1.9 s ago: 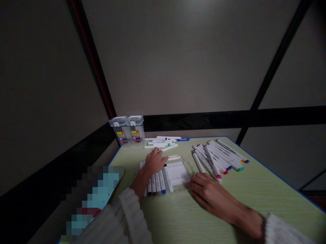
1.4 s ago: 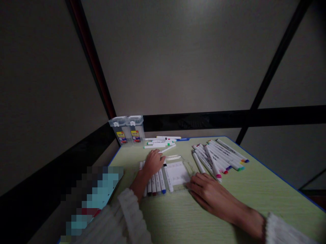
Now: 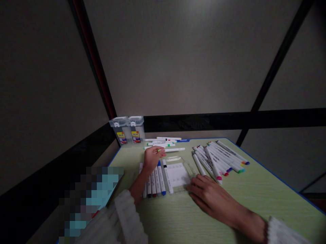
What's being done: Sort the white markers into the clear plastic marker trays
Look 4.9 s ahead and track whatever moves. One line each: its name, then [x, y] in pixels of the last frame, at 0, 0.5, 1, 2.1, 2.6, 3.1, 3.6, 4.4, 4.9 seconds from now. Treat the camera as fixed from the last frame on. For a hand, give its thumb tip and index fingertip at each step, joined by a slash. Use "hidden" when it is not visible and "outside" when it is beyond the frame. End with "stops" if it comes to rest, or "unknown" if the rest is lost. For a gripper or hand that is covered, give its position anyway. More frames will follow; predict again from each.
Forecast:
white marker with lime-green end: [171, 150] [176, 146] [182, 152] [195, 163] [200, 153] [190, 159] [189, 161] [185, 165] [184, 168]
left hand: [166, 150]/[165, 150] [167, 147]/[163, 151] [169, 147]/[167, 153] [179, 149]/[176, 159] [193, 161]/[188, 171] [200, 177]/[195, 181] [198, 179]/[199, 184] [178, 145]/[178, 142] [180, 148]/[177, 145]
right hand: [192, 193]/[188, 194] [192, 193]/[188, 194] [193, 194]/[186, 189] [195, 191]/[187, 166] [198, 185]/[194, 162] [194, 187]/[188, 166] [196, 186]/[187, 170] [195, 192]/[185, 175] [193, 193]/[183, 177]

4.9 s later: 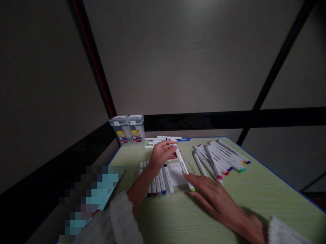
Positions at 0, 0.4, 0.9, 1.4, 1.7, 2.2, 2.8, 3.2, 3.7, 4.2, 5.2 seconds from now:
white marker with lime-green end: [184, 167] [176, 163] [172, 169] [172, 172] [172, 172] [172, 174] stops
left hand: [180, 147]/[177, 144] [172, 143]/[170, 143] [170, 149]/[168, 149] [171, 153]/[170, 152] [171, 155]/[170, 154] [168, 159]/[168, 155] [166, 164]/[167, 158] [166, 164]/[166, 158] [166, 168]/[166, 160] [168, 172]/[167, 167] [168, 168]/[167, 165]
right hand: [194, 193]/[183, 176] [193, 191]/[182, 177] [191, 196]/[180, 186] [190, 200]/[178, 191] [188, 202]/[175, 189] [187, 202]/[175, 192] [188, 202]/[175, 194] [188, 202]/[174, 193] [188, 203]/[174, 192] [188, 203]/[175, 192] [187, 202]/[172, 189]

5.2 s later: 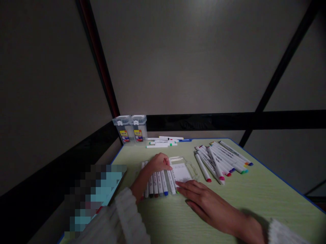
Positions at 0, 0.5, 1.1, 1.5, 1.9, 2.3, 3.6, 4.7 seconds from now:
white marker with mint-green end: [157, 146] [157, 146] [158, 145] [158, 149] [159, 154] [158, 153] [155, 147] [163, 153]
left hand: [169, 168]/[169, 165] [156, 154]/[154, 150] [160, 152]/[155, 146] [157, 152]/[156, 147] [157, 153]/[158, 154] [155, 154]/[157, 153] [154, 150]/[157, 147] [164, 152]/[166, 151]
right hand: [189, 202]/[174, 188] [188, 202]/[174, 191] [191, 197]/[177, 190] [191, 197]/[178, 191] [191, 197]/[178, 192] stops

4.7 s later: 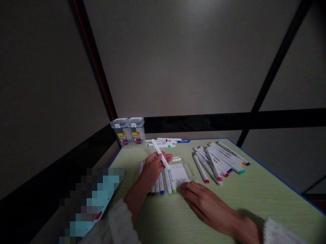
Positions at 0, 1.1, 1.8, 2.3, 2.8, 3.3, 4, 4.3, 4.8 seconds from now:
white marker with mint-green end: [161, 155] [169, 161] [170, 164] [172, 167] [177, 171] [177, 174] [176, 175] stops
left hand: [163, 155]/[164, 153] [171, 159]/[168, 156] [173, 163]/[161, 147] [176, 165]/[165, 148] [181, 171]/[170, 152] [181, 175]/[173, 154] [178, 177]/[173, 155] [177, 177]/[172, 156] [177, 179]/[171, 160]
right hand: [190, 200]/[178, 196] [190, 196]/[189, 204] [190, 196]/[189, 204] [190, 196]/[188, 203] [188, 198]/[187, 202] [189, 197]/[188, 203] [189, 198]/[180, 195] [188, 198]/[181, 198] [187, 198]/[182, 200]

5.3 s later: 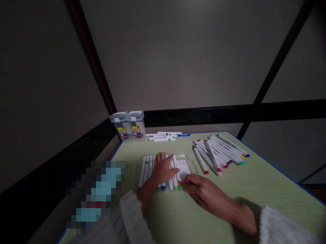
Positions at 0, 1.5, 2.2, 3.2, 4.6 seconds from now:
white marker with mint-green end: [177, 171] [177, 172] [177, 171] [171, 164] [171, 164]
left hand: [178, 171]/[174, 156] [178, 171]/[174, 157] [178, 169]/[173, 156] [168, 155]/[163, 148] [164, 143]/[164, 138]
right hand: [185, 189]/[181, 191] [185, 189]/[181, 192] [185, 187]/[183, 190] [188, 185]/[177, 178] [187, 186]/[176, 179]

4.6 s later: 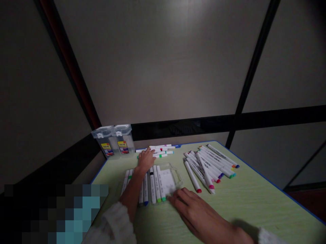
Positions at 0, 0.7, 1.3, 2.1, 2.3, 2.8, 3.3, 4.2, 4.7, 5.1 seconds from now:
white marker with green band: [156, 157] [157, 160] [157, 161] [157, 163] [157, 164] [157, 164] [159, 155] [169, 183] [175, 190] [173, 192]
left hand: [155, 158]/[155, 151] [155, 161]/[157, 153] [153, 161]/[155, 162] [153, 164]/[152, 165] [153, 165]/[152, 166] [153, 164]/[153, 166] [155, 155]/[155, 157] [171, 184]/[168, 197] [178, 191]/[178, 196] [181, 195]/[180, 198]
right hand: [181, 210]/[168, 202] [181, 210]/[166, 201] [181, 211]/[166, 201] [182, 213]/[167, 206] [182, 213]/[171, 210] [182, 214]/[170, 208] [181, 213]/[169, 208] [179, 212]/[175, 214] [182, 218]/[182, 221] [183, 220]/[183, 220]

